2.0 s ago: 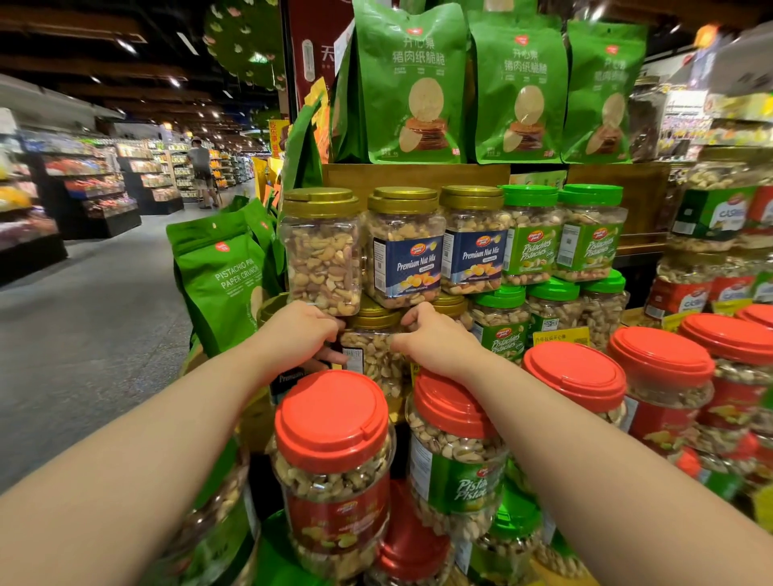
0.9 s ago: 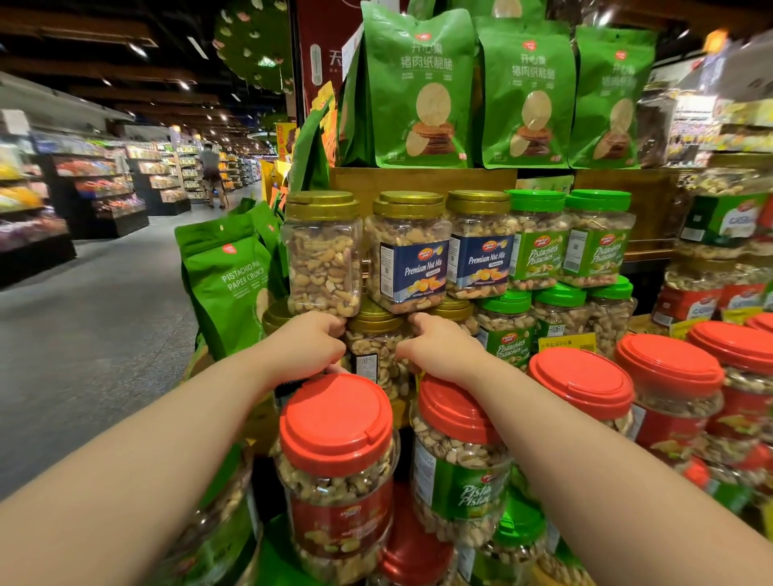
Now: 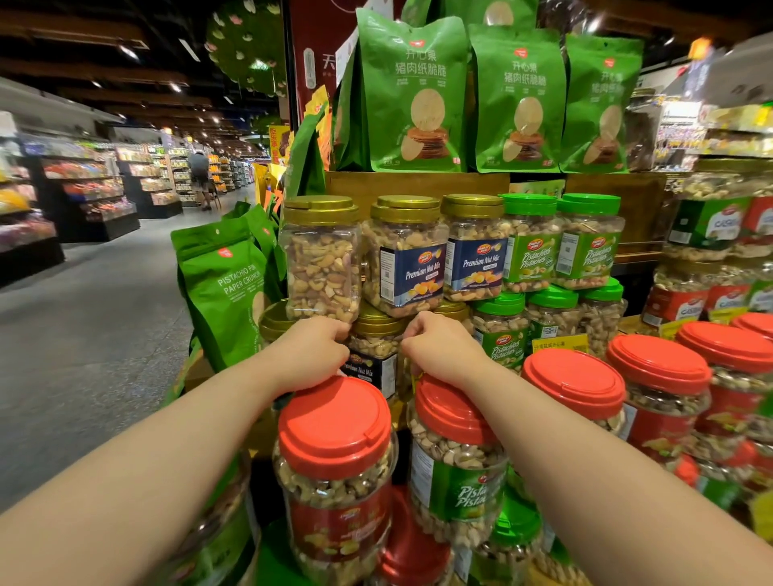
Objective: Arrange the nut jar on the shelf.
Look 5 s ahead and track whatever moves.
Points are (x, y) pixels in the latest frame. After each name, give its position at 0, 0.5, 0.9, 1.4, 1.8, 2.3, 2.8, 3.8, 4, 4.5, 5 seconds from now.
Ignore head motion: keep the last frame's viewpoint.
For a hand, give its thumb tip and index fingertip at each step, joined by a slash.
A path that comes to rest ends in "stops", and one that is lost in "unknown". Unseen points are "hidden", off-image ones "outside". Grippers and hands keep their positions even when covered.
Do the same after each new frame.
left hand: (333, 350)/(341, 350) (341, 349)/(342, 339) (332, 342)/(350, 334) (332, 339)/(339, 356) (336, 339)/(340, 360) (319, 352)/(314, 364) (321, 350)/(319, 359) (285, 317)/(297, 280) (287, 324)/(300, 293) (272, 288)/(276, 252) (280, 279)/(280, 273)
right hand: (407, 345)/(403, 343) (409, 342)/(404, 347) (411, 337)/(405, 348) (408, 340)/(402, 348) (404, 349)/(398, 351) (405, 344)/(403, 354) (407, 347)/(400, 351) (361, 322)/(356, 280) (363, 319)/(351, 280) (373, 286)/(363, 236) (345, 302)/(349, 236)

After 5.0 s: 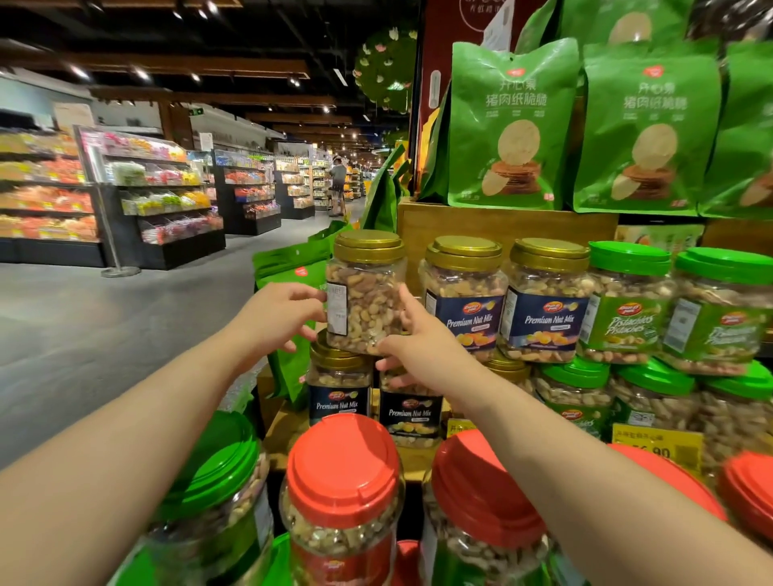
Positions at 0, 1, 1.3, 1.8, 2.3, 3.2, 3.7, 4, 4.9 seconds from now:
left hand: (327, 309)/(331, 301) (302, 243)/(332, 265) (326, 255)/(349, 267) (321, 266)/(340, 282) (320, 294)/(335, 323) (322, 307)/(343, 320) (323, 316)/(340, 310) (330, 313)/(339, 318) (431, 336)/(414, 301)
right hand: (379, 343)/(399, 275) (345, 339)/(406, 278) (330, 340)/(393, 277) (360, 316)/(407, 269) (386, 373)/(380, 362) (353, 387)/(364, 369) (380, 351)/(370, 326) (406, 340)/(396, 326) (486, 361)/(493, 310)

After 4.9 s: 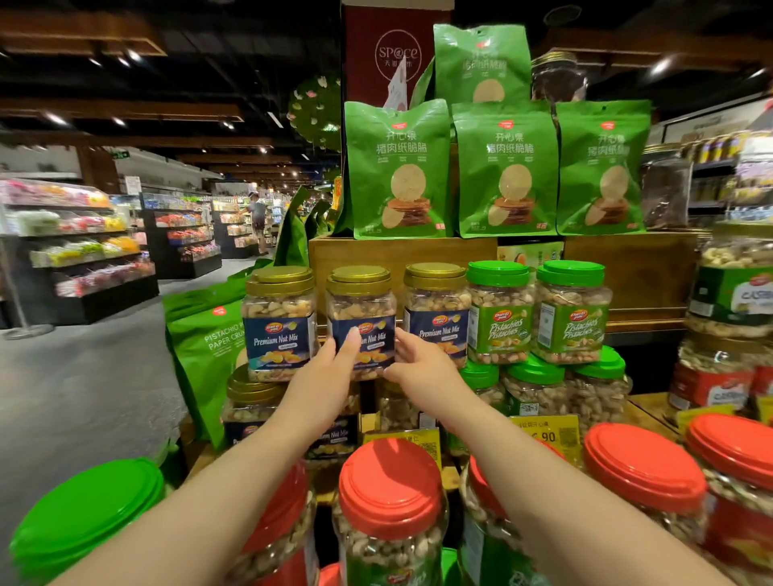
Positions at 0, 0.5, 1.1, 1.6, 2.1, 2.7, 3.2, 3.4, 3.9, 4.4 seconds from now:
gold-lid nut mix jar with dark label: (402, 408) (402, 408) (407, 400) (408, 404) (408, 401) (405, 408) (404, 405) (406, 406) (413, 404) (418, 405)
left hand: (333, 358)/(320, 328) (356, 358)/(336, 344) (414, 386)/(387, 375) (426, 385)/(396, 383) (433, 397)/(401, 380) (397, 398)/(406, 400) (415, 411)/(407, 399) (412, 409)/(405, 394) (408, 424)/(409, 398) (398, 430)/(391, 396)
right hand: (383, 374)/(391, 328) (440, 363)/(429, 350) (442, 410)/(437, 389) (443, 403)/(439, 392) (432, 419)/(434, 388) (422, 415)/(435, 395) (433, 414)/(431, 393) (444, 414)/(435, 396) (450, 414)/(441, 404) (458, 419)/(448, 408)

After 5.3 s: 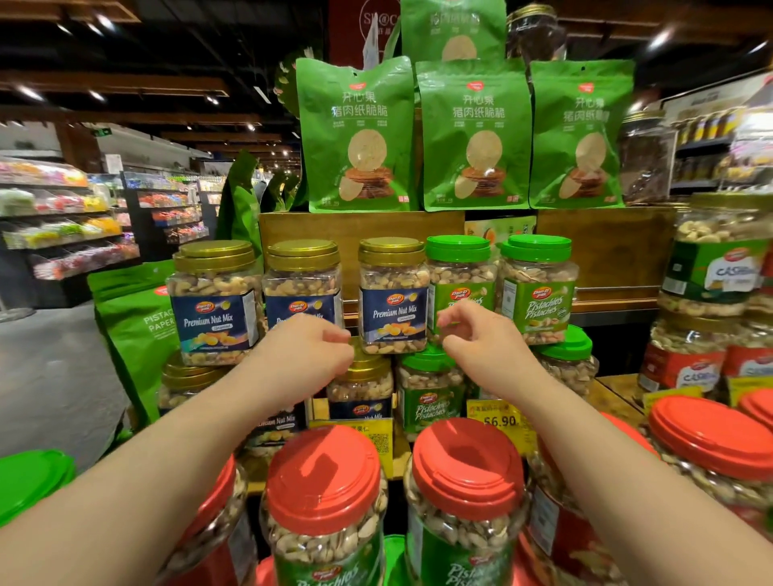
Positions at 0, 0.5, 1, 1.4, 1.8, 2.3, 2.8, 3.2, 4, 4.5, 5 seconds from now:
small green-lid pistachio jar: (498, 361) (498, 361) (498, 361) (498, 361) (498, 361) (498, 361) (498, 361) (498, 361) (505, 370) (505, 371) (513, 371)
left hand: (344, 353)/(360, 334) (376, 357)/(375, 343) (384, 377)/(380, 344) (427, 403)/(418, 397) (436, 393)/(427, 384) (430, 403)/(421, 385) (431, 407)/(420, 390) (473, 390)/(464, 387) (503, 396)/(498, 380) (506, 391)/(492, 372) (518, 392)/(505, 381)
right hand: (447, 339)/(438, 325) (430, 343)/(420, 319) (476, 358)/(468, 330) (477, 383)/(469, 366) (459, 383)/(453, 370) (467, 393)/(456, 377) (471, 394)/(458, 374) (541, 374)/(532, 365) (543, 382)/(525, 372) (541, 383)/(523, 373) (539, 387)/(524, 379)

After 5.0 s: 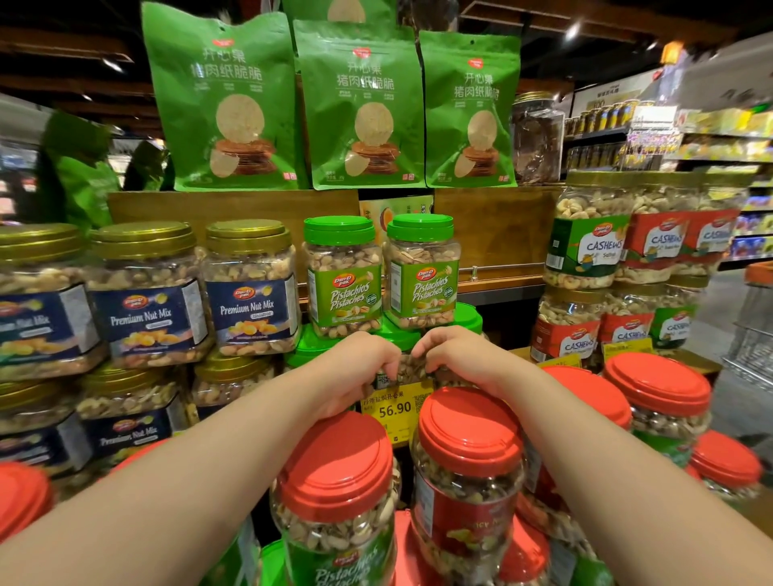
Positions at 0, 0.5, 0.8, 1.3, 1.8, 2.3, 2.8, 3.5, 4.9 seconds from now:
left hand: (393, 379)/(377, 368) (396, 370)/(380, 353) (397, 363)/(395, 358) (409, 370)/(402, 367) (403, 374)/(390, 367) (408, 367)/(402, 363) (411, 364)/(394, 357) (405, 369)/(397, 360) (389, 373)/(394, 358)
right hand: (428, 369)/(413, 362) (423, 363)/(410, 355) (423, 363)/(410, 356) (429, 367)/(415, 358) (430, 373)/(414, 359) (429, 372)/(413, 356) (419, 363)/(409, 349) (418, 359)/(409, 347) (417, 357)/(408, 349)

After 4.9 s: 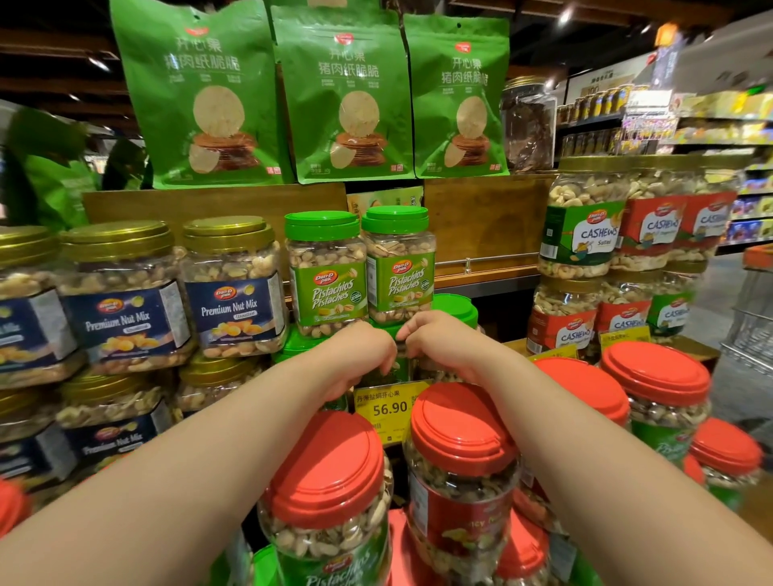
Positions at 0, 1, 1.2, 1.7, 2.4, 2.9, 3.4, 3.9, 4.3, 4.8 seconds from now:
small green-lid pistachio jar: (395, 354) (385, 362) (386, 362) (395, 325) (395, 325) (395, 325) (395, 325) (395, 325) (395, 325) hidden
small green-lid pistachio jar: (397, 266) (397, 266) (397, 266) (397, 266) (397, 266) (441, 284) (443, 285) (418, 267) (407, 264) (406, 265)
left hand: (379, 370)/(383, 355) (365, 347)/(368, 345) (358, 346)/(363, 340) (402, 339)/(405, 349) (459, 362)/(448, 342) (471, 368)/(462, 353) (465, 367)/(456, 351) (438, 345)/(433, 330) (432, 337)/(433, 327) (459, 343)/(461, 322)
right hand: (408, 353)/(398, 345) (418, 365)/(401, 353) (417, 365)/(401, 353) (475, 307)/(467, 302) (470, 287)/(461, 304) (469, 300)/(465, 308) (485, 290)/(467, 293) (448, 256)/(434, 266) (440, 240)/(426, 266) (436, 219)/(425, 255)

